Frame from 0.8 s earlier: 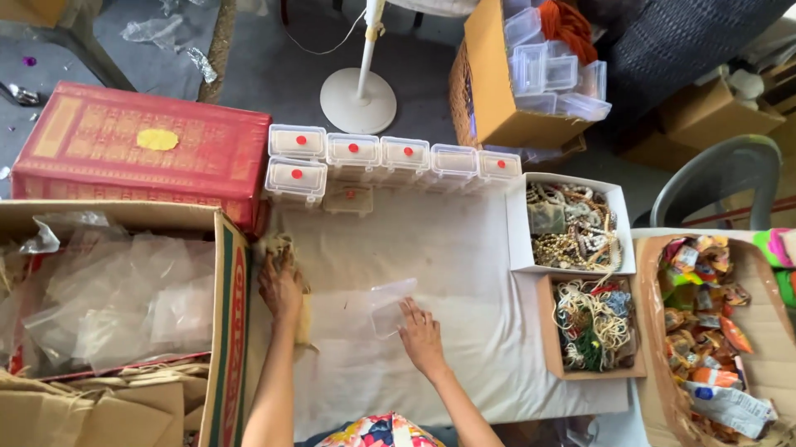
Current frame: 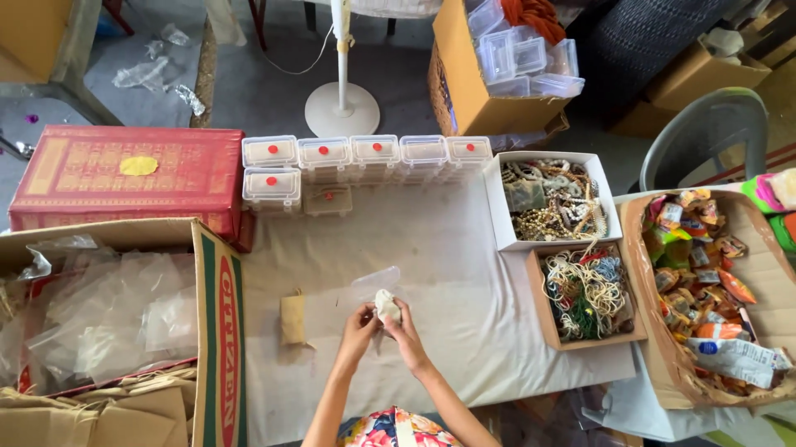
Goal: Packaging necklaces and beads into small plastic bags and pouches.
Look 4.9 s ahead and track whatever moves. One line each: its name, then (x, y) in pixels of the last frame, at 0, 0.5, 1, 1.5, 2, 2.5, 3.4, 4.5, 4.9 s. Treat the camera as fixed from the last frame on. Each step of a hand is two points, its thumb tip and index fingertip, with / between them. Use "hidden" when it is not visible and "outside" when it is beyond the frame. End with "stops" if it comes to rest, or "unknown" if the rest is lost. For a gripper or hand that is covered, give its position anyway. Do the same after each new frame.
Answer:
small white wiping cloth: (387, 307) (446, 330) (443, 325) (438, 321) (392, 299) (387, 308) (392, 299) (391, 307) (382, 305)
left hand: (381, 316)/(383, 309) (375, 314)/(374, 292) (388, 319)/(372, 292) (385, 327)/(362, 283) stops
right hand: (398, 314)/(393, 297) (447, 342)/(442, 325) (441, 333)/(440, 326) (434, 326)/(433, 319) (388, 304)/(386, 296) (391, 313)/(381, 310) (395, 303)/(392, 294) (401, 315)/(387, 314) (383, 315)/(377, 313)

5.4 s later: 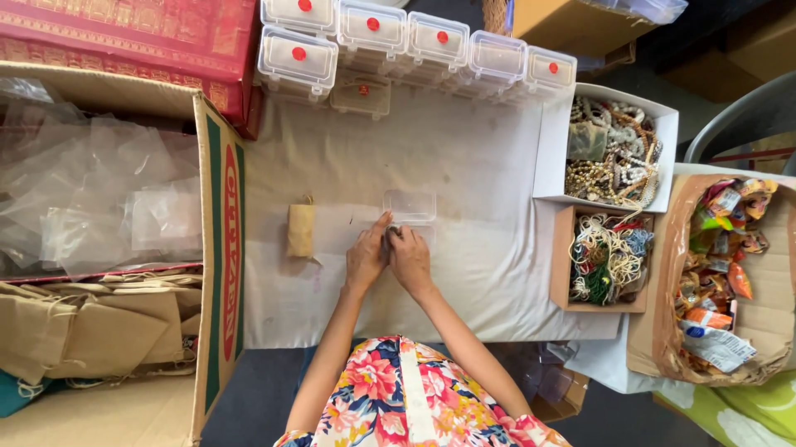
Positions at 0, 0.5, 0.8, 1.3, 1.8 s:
small white wiping cloth: (394, 235) (395, 237) (418, 232) (406, 235) (396, 239)
right hand: (396, 242)/(394, 233) (399, 248)/(392, 243) (413, 238)/(411, 230) (410, 243)/(401, 234) (395, 242)/(393, 235)

